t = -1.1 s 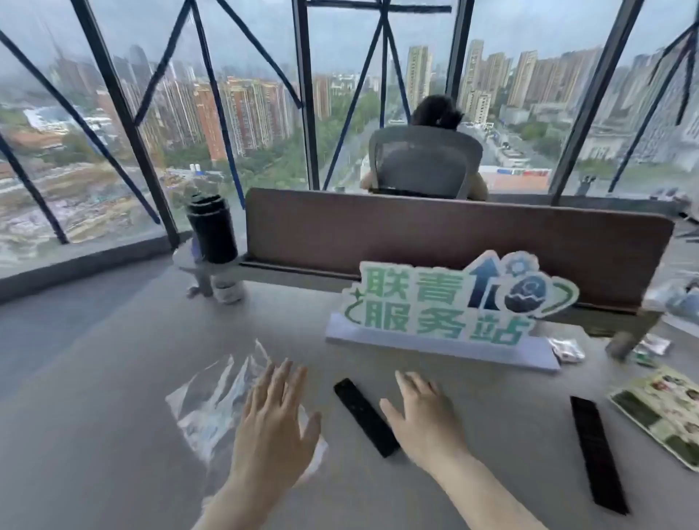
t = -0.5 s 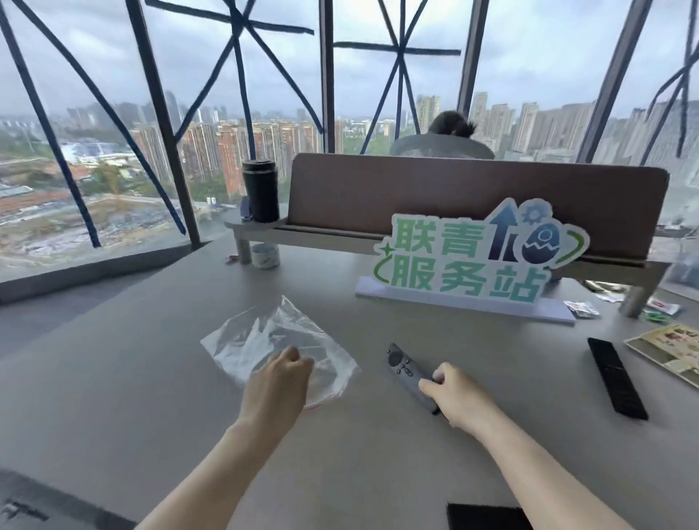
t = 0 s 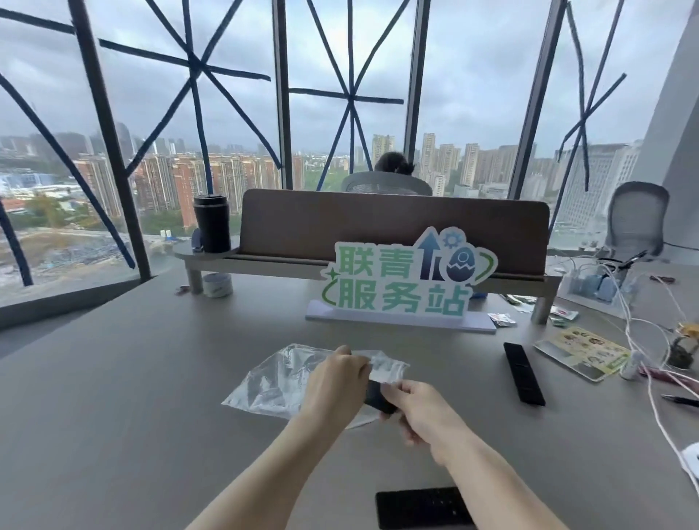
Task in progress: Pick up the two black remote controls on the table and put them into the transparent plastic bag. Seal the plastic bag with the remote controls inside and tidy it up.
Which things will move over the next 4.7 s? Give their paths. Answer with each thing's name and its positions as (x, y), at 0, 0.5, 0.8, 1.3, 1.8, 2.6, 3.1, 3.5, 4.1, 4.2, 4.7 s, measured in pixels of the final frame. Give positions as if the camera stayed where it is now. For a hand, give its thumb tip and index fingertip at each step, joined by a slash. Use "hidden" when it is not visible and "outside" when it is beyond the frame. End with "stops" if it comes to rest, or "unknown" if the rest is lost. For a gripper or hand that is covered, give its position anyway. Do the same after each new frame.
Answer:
transparent plastic zip bag: (311, 382) (327, 396) (329, 404) (353, 407) (355, 407) (351, 413) (346, 415) (374, 372) (460, 419) (479, 421) (526, 429)
black remote control: (374, 394) (351, 394) (351, 394) hidden hidden hidden hidden hidden hidden hidden hidden
black remote control: (431, 508) (436, 507) (455, 481) (385, 423) hidden hidden hidden hidden hidden hidden hidden
black remote control: (523, 373) (523, 373) (523, 373) (523, 373) (525, 371) (401, 421) (375, 431) hidden hidden hidden hidden
left hand: (360, 363)/(356, 387) (362, 378)/(366, 400) (366, 390)/(359, 417) (409, 369)/(411, 375) (395, 391)/(391, 412) (399, 378)/(386, 405) (391, 459)/(395, 434) (336, 326)/(342, 320) (361, 322)/(364, 324) (368, 324)/(366, 331) (447, 302)/(453, 316)
right hand: (386, 386)/(381, 404) (458, 519)/(458, 489) (468, 500)/(489, 498) (429, 416)/(419, 424) (522, 382)/(546, 393) (418, 426)/(420, 449) (429, 404)/(418, 408) (453, 341)/(441, 333) (497, 295)/(491, 303) (514, 297)/(509, 305) (460, 305)/(460, 301)

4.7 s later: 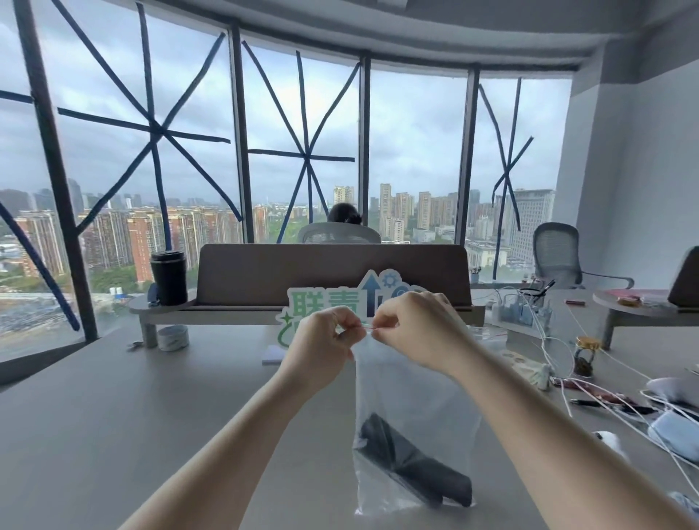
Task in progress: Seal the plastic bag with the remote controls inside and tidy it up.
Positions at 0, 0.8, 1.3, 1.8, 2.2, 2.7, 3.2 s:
transparent plastic zip bag: (417, 421) (383, 414) (351, 404) (325, 401) (279, 403) (190, 337) (182, 398)
left hand: (361, 328)/(362, 338) (343, 308)/(347, 316) (299, 308)/(303, 316) (261, 305)/(266, 311) (205, 321)/(213, 322) (131, 323)/(134, 323) (119, 416)/(127, 412)
right hand: (368, 329)/(370, 327) (361, 308)/(364, 318) (395, 326)/(399, 337) (400, 328)/(410, 343) (328, 300)/(337, 313) (227, 318)/(228, 328) (259, 352)/(248, 361)

